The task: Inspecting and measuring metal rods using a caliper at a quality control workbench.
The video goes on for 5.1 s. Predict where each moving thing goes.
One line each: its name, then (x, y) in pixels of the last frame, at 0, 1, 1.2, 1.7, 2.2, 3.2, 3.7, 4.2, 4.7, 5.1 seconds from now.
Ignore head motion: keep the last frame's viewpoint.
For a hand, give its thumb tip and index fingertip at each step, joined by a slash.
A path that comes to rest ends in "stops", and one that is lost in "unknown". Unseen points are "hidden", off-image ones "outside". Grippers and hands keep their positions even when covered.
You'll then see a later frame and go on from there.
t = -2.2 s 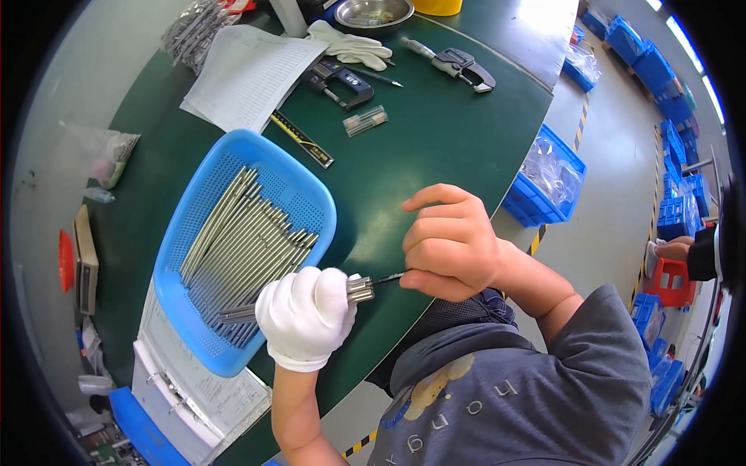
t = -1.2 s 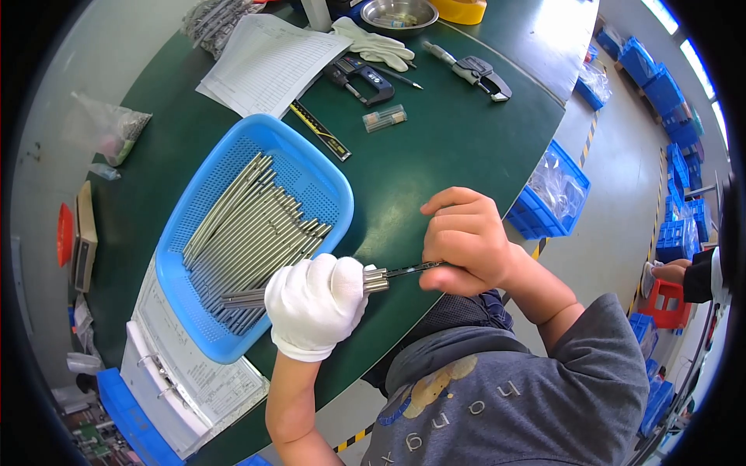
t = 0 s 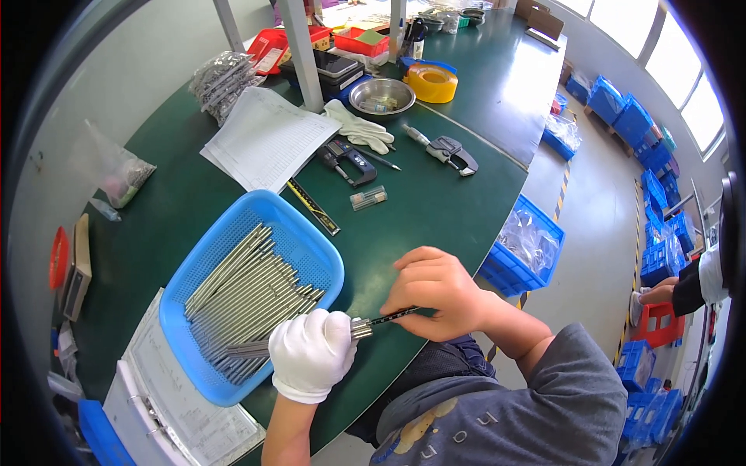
bundle of steel rods: (359, 330) (369, 323) (370, 320) (352, 275) (335, 271) (334, 279) (339, 271) (345, 271) stops
thin black gauge pin: (394, 316) (399, 311) (400, 307) (368, 253) (354, 234) (350, 251) (354, 245) (358, 244) (363, 237) (366, 238)
left hand: (350, 322)/(336, 324) (350, 319)/(341, 327) (354, 318)/(342, 325) (352, 284)/(334, 291) (342, 272)/(327, 286) (339, 283)/(325, 296) (366, 288)/(329, 294) (366, 284)/(337, 289) stops
right hand: (388, 330)/(393, 313) (394, 323)/(397, 308) (394, 316)/(390, 301) (364, 261)/(366, 252) (348, 239)/(357, 236) (347, 237)/(362, 246) (356, 229)/(362, 239) (361, 229)/(365, 236) (364, 235)/(365, 236) (366, 237)/(363, 239)

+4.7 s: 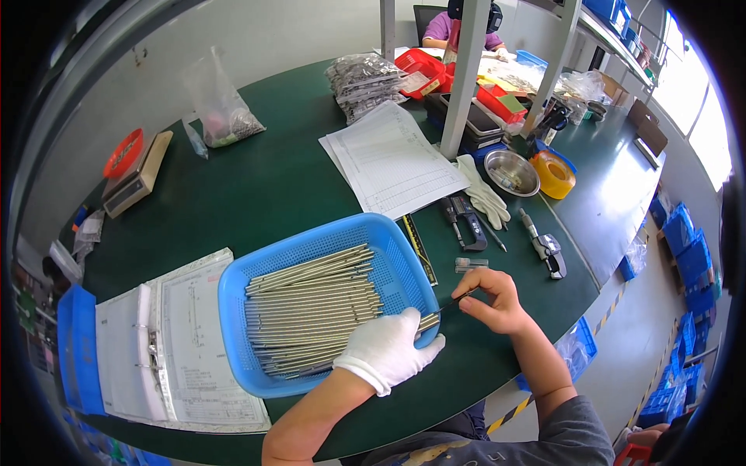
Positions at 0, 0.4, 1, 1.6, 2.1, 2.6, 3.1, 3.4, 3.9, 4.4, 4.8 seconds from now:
bundle of steel rods: (427, 322) (428, 322) (432, 321) (437, 323) (434, 321) (434, 322) (431, 329) (421, 320) (410, 326) stops
thin black gauge pin: (457, 299) (458, 301) (456, 300) (460, 305) (457, 304) (463, 312) (455, 326) (462, 307) (446, 313) (439, 313) (452, 305)
right hand: (460, 298)/(458, 299) (458, 300)/(455, 300) (460, 299)/(456, 294) (465, 303)/(465, 295) (463, 302)/(464, 296) (464, 310)/(466, 304) (459, 324)/(462, 319) (468, 304)/(471, 299) (453, 310)/(458, 308) (447, 306)/(456, 305) (457, 307)/(463, 301)

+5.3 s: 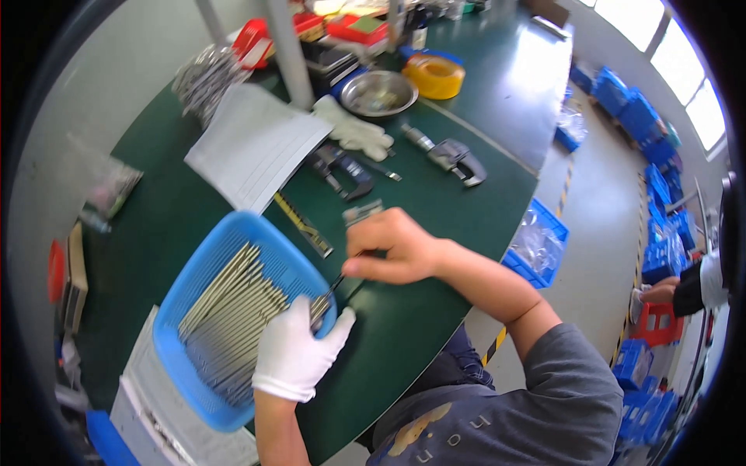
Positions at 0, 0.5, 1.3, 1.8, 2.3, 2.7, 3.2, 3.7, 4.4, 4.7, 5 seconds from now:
bundle of steel rods: (318, 309) (322, 306) (324, 299) stops
thin black gauge pin: (339, 281) (343, 281) (344, 277) (346, 279) (347, 277) (351, 269) stops
left hand: (352, 316)/(318, 325) (351, 312)/(318, 322) (341, 297)/(319, 316) stops

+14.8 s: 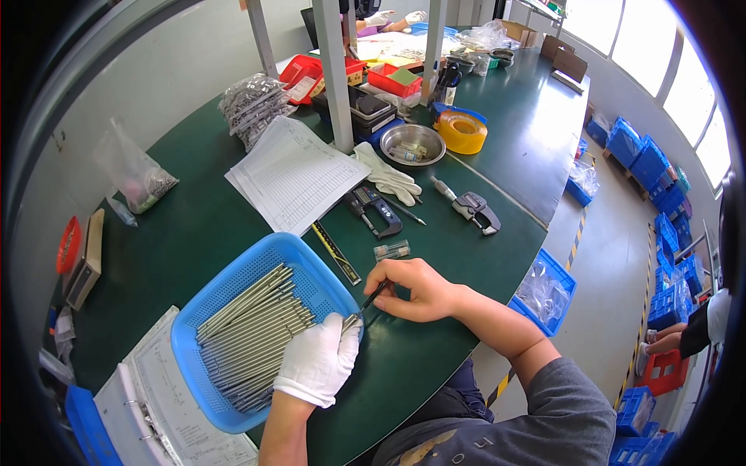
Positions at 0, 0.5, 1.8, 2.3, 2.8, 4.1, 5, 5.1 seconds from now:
bundle of steel rods: (350, 323) (349, 316) (356, 320) (353, 319) (352, 322) (388, 288) (271, 341) (262, 341)
thin black gauge pin: (373, 297) (371, 295) (377, 301) (374, 300) (374, 306) (413, 265) (285, 326) (275, 326)
left hand: (358, 324)/(340, 336) (354, 321)/(337, 331) (353, 334)/(339, 331) (353, 330)/(340, 328) (357, 327)/(341, 331) (377, 308)/(368, 304) (283, 339)/(262, 355) (271, 341)/(252, 357)
right hand: (379, 301)/(370, 290) (379, 292)/(375, 285) (388, 297)/(385, 294) (384, 299)/(380, 295) (383, 302)/(380, 298) (415, 271)/(426, 261) (291, 323)/(293, 311) (278, 327)/(282, 313)

